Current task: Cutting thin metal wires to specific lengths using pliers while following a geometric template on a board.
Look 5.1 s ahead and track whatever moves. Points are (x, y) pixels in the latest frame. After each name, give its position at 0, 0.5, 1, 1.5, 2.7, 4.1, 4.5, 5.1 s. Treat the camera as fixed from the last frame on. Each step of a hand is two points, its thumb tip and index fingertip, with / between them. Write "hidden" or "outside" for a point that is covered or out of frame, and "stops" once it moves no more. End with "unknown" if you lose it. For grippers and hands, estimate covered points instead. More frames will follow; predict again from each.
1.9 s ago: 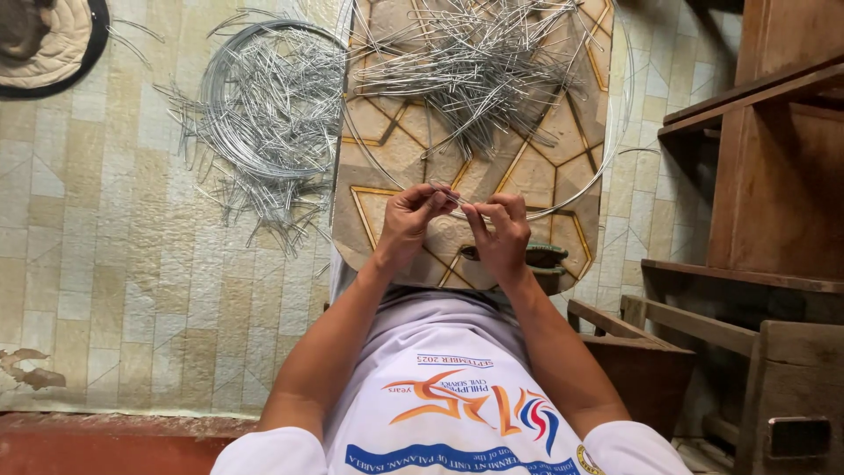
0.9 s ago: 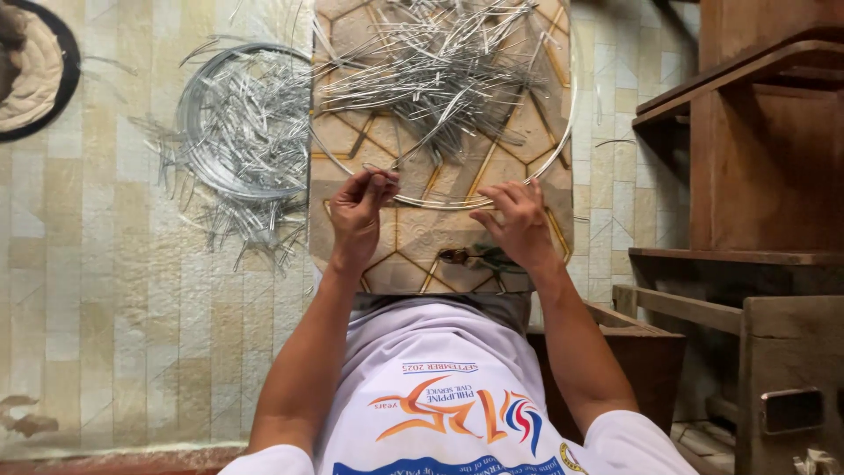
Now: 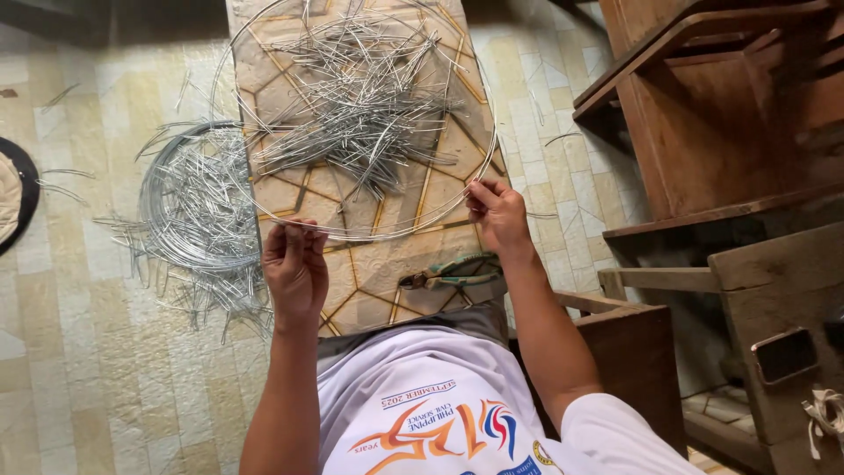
long looped metal wire: (396, 234) (400, 238) (419, 245) (431, 253) (474, 221) (475, 232) (472, 235) (467, 232)
short straight guide wires: (314, 227) (329, 207) (341, 214) (336, 247) (348, 222) (369, 227) (389, 233) (385, 233)
left hand: (291, 232)/(291, 221) (299, 214)/(298, 205) (297, 223)/(297, 209) (318, 244)/(319, 236) (318, 216)/(318, 211) (332, 229)/(332, 223) (389, 234)/(390, 230) (387, 233)/(384, 226)
right hand: (471, 183)/(474, 182) (473, 190)/(474, 188) (483, 206)/(485, 202) (488, 220)/(495, 224) (389, 227)/(398, 229) (402, 231)/(405, 233) (403, 242)/(399, 242) (398, 238)/(398, 243)

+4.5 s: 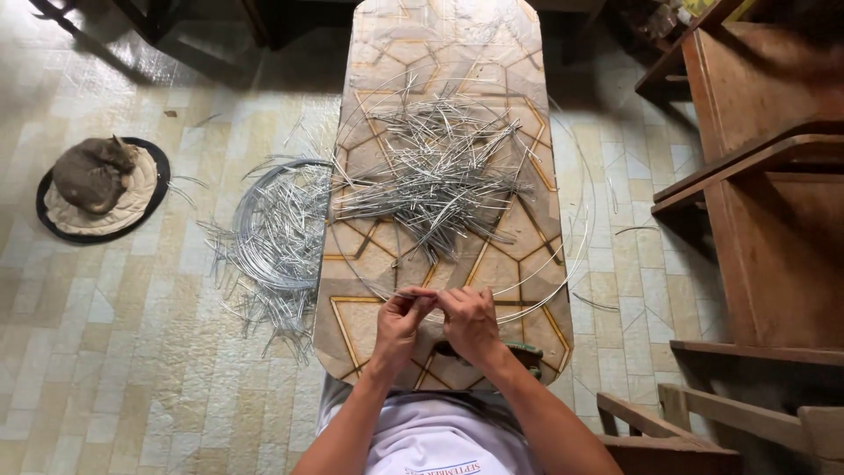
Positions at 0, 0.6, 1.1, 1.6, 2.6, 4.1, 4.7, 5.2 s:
long looped metal wire: (509, 317) (503, 314) (491, 309) (494, 302) (497, 307) (504, 301) (493, 301) (491, 303)
short straight guide wires: (429, 296) (428, 295) (420, 292) (421, 290) (424, 291) (434, 270) stops
left hand: (428, 297)/(429, 293) (426, 296)/(424, 288) (420, 294)/(416, 289) (411, 287)/(407, 285) (418, 302)/(422, 294) (426, 289)/(428, 284) (432, 302)/(438, 300) (431, 301)/(436, 300)
right hand: (440, 307)/(436, 307) (435, 303)/(434, 307) (423, 297)/(424, 299) (424, 297)/(422, 292) (429, 293)/(427, 289) (442, 298)/(462, 294) (431, 295)/(462, 290) (432, 294)/(454, 292)

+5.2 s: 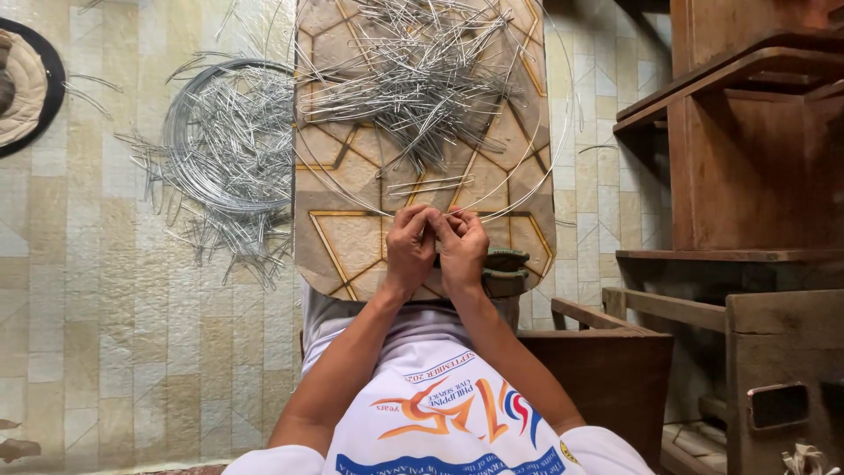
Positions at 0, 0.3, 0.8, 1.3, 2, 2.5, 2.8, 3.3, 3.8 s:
long looped metal wire: (493, 218) (494, 216) (494, 216) (495, 214) (495, 212) (523, 187) stops
left hand: (432, 217)/(438, 215) (434, 218)/(440, 214) (435, 218)/(437, 211) (439, 218)/(437, 213) (440, 219)/(440, 215) (506, 195)/(507, 211) (507, 198)/(503, 200) (508, 189)/(508, 200) (505, 188)/(503, 198)
right hand: (430, 211)/(450, 208) (432, 210)/(457, 206) (434, 208)/(453, 205) (434, 210)/(459, 204) (445, 203)/(449, 205) (383, 218)/(390, 221) (369, 243)/(377, 243) (465, 289)/(471, 287) (473, 311)/(480, 307)

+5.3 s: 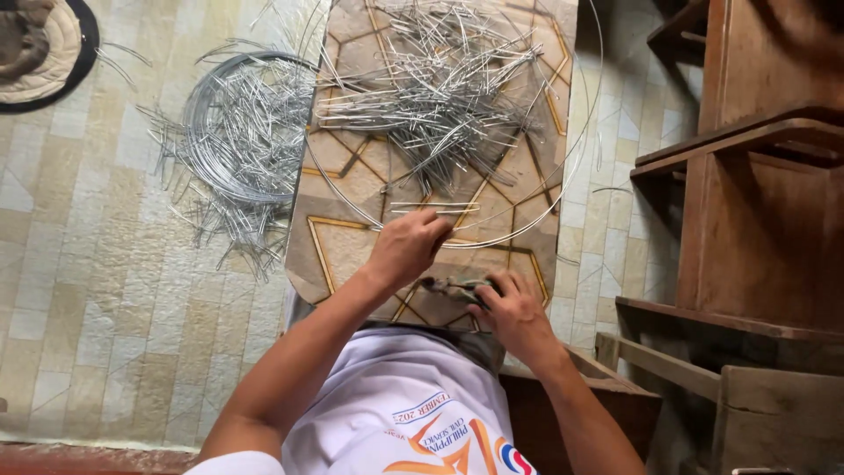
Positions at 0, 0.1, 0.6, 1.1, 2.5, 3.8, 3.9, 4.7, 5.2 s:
long looped metal wire: (481, 244) (483, 242) (491, 237) (486, 237) (487, 235) (465, 246) (462, 246) (453, 249) (466, 247)
green-handled pliers: (468, 290) (477, 287) (479, 262) (464, 268) (455, 274) (452, 304) stops
short cut wire pieces: hidden hidden hidden hidden (393, 244) (376, 266) (378, 266) (501, 132) hidden
left hand: (448, 234)/(443, 236) (444, 235)/(444, 236) (437, 236)/(426, 243) (429, 246)/(423, 251) (450, 254)/(464, 250) (412, 275)/(426, 275) (412, 276)/(426, 277) (488, 145)/(515, 139) (471, 217)/(473, 209)
right hand: (469, 306)/(479, 293) (480, 298)/(488, 298) (483, 269)/(476, 285) (460, 277)/(464, 297) (447, 289)/(465, 300) (477, 281)/(473, 260) (477, 270)/(469, 245) (469, 258)/(468, 251) (468, 260)/(469, 253)

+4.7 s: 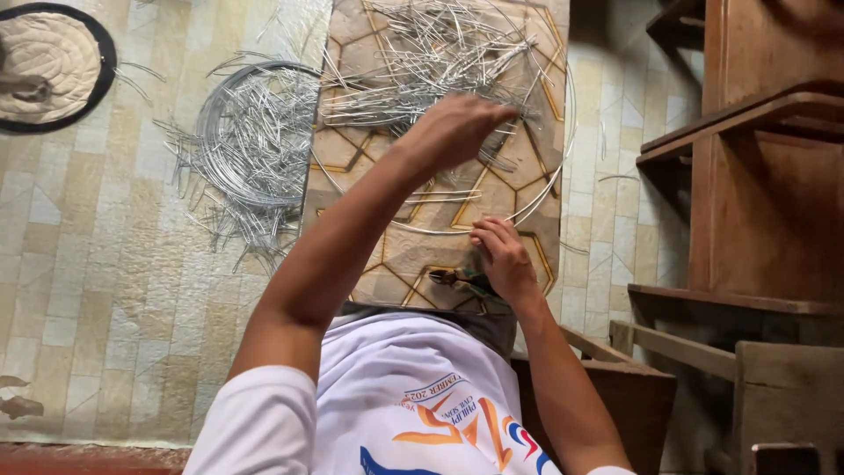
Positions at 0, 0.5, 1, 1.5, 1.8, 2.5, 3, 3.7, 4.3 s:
long looped metal wire: (455, 232) (468, 231) (448, 235) (429, 233) (431, 230) (486, 222) (481, 222) (434, 228) (441, 228)
short straight guide wires: (443, 197) (449, 196) (391, 177) (401, 221) (408, 223) (420, 226) (414, 223) (424, 221) (434, 223)
left hand: (482, 130)/(507, 122) (472, 204)/(474, 196) (394, 169)/(392, 159) (385, 210)/(388, 205) (389, 209)/(393, 203) (416, 226)/(415, 215) (414, 225)/(415, 216) (401, 215)/(403, 208) (405, 218)/(407, 210)
right hand: (471, 241)/(470, 235) (470, 243)/(471, 236) (464, 245)/(466, 239) (438, 241)/(440, 216) (435, 239)/(435, 232) (425, 227)/(426, 220) (419, 222)/(416, 217) (449, 224)/(462, 206) (464, 230)/(477, 229)

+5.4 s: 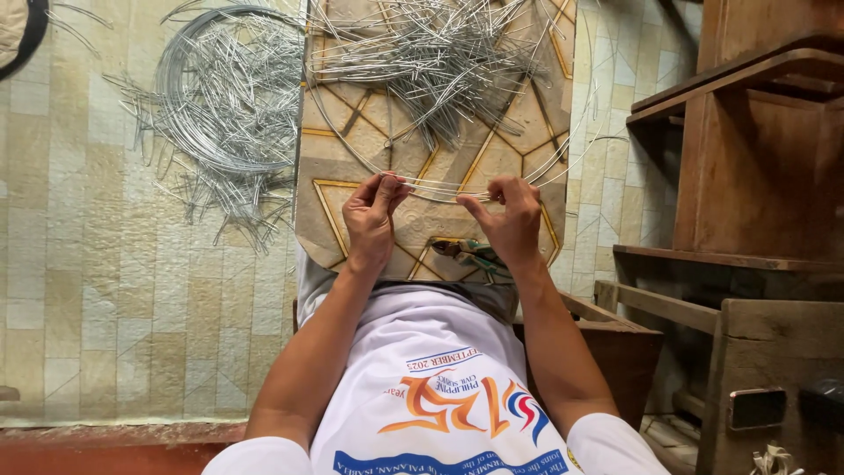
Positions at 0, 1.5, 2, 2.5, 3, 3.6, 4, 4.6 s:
long looped metal wire: (442, 199) (439, 198) (517, 193) (510, 192) (446, 198) (448, 199) (438, 197) (438, 197)
short straight guide wires: (433, 185) (423, 189) (440, 197) (436, 194) (436, 195) (440, 197) (409, 186) (430, 206)
left hand: (390, 180)/(392, 174) (391, 179)/(395, 173) (433, 200)/(433, 184) (436, 196)/(435, 189) (423, 190)/(423, 186) (431, 198)/(434, 195) (417, 183)/(420, 177) (409, 214)/(415, 206)
right hand: (459, 199)/(489, 192) (458, 196)/(460, 200) (458, 201)/(453, 204) (445, 203)/(440, 204) (457, 202)/(452, 196) (456, 204)/(452, 199) (452, 205)/(447, 203) (460, 206)/(455, 204)

